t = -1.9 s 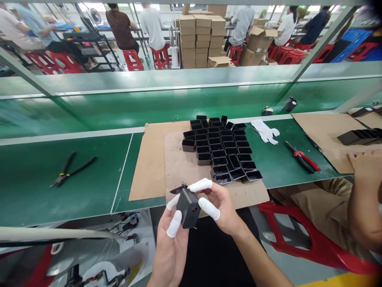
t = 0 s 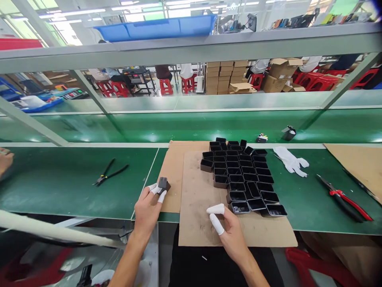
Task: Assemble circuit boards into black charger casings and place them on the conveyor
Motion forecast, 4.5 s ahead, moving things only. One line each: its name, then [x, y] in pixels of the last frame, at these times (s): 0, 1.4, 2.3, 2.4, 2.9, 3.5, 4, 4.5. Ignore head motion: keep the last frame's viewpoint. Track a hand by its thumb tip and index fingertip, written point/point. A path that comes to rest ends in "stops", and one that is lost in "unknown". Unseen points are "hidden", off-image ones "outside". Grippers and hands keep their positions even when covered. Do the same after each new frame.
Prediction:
black charger with plug cap: [163, 185] [174, 182] [165, 189] [165, 188] [166, 189] [170, 203] [162, 190] [165, 187]
left hand: [165, 191]/[162, 189] [162, 193]/[165, 189] [169, 201]/[170, 193] [169, 200]/[170, 193] [175, 197]/[168, 183] [176, 208]/[174, 198] [175, 199]/[164, 191] [168, 198]/[171, 193]
right hand: [211, 215]/[208, 214] [211, 214]/[207, 213] [209, 218]/[206, 216] [209, 218]/[206, 217] [209, 218]/[205, 216] [187, 214]/[182, 205] [191, 208]/[191, 197] [192, 209]/[189, 205]

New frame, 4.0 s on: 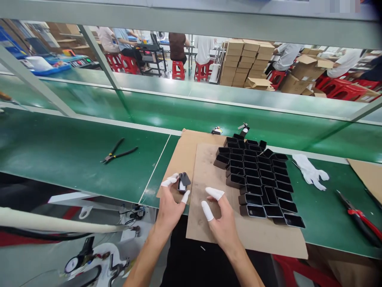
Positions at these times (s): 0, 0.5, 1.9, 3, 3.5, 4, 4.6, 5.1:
black charger with plug cap: [183, 182] [190, 180] [197, 179] [162, 104] [158, 106] stops
circuit board with white pad and plug cap: [217, 130] [217, 130] [217, 130] [217, 130] [181, 96] [215, 144] [243, 220] [248, 233]
left hand: [186, 190]/[176, 181] [180, 188]/[183, 184] [182, 184]/[178, 174] [159, 112]/[153, 111] [170, 118]/[165, 117] [202, 155]/[197, 140] [266, 244]/[267, 222] [268, 227]/[261, 215]
right hand: [206, 203]/[206, 192] [207, 205]/[204, 200] [206, 207]/[202, 205] [198, 207]/[197, 203] unknown

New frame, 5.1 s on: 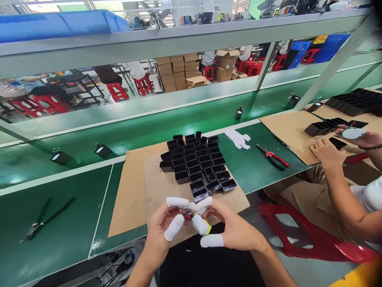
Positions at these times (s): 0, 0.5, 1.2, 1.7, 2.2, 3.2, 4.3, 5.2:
circuit board with white pad and plug cap: [197, 221] [219, 223] [219, 215] [220, 215] [230, 235] [205, 251] [200, 243] hidden
black charger casing: [200, 194] [200, 194] [186, 207] [186, 219] [190, 241] [190, 248] [190, 244] [180, 228]
left hand: [182, 214]/[185, 205] [194, 205]/[189, 196] [191, 215]/[175, 195] [189, 232]/[179, 209] [191, 253]/[176, 224] [191, 258]/[180, 227] [194, 258]/[182, 225] [160, 233]/[162, 222]
right hand: [201, 249]/[195, 216] [227, 227]/[213, 223] [219, 226]/[213, 203] [217, 234]/[214, 200] [222, 265]/[210, 213] outside/[180, 233] [186, 286]/[178, 228] [185, 238]/[179, 212]

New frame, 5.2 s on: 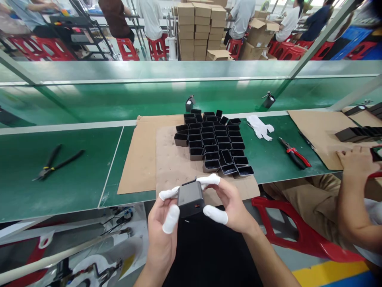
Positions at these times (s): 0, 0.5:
left hand: [178, 200]/[176, 190] [185, 204]/[179, 191]
right hand: [202, 210]/[199, 184] [195, 190]/[189, 177]

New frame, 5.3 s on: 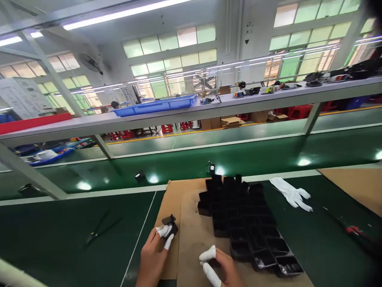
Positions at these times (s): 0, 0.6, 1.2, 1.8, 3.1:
black charger casing: [170, 227] [170, 228] [164, 241] [166, 230] [191, 254]
left hand: [163, 240]/[164, 235] [170, 239]/[169, 230] [143, 251]/[147, 260] [136, 260]/[136, 285] [148, 256]/[140, 283]
right hand: [205, 266]/[200, 264] [205, 265]/[203, 263] [169, 254]/[168, 238] [166, 236]/[165, 234] [194, 260]/[197, 248]

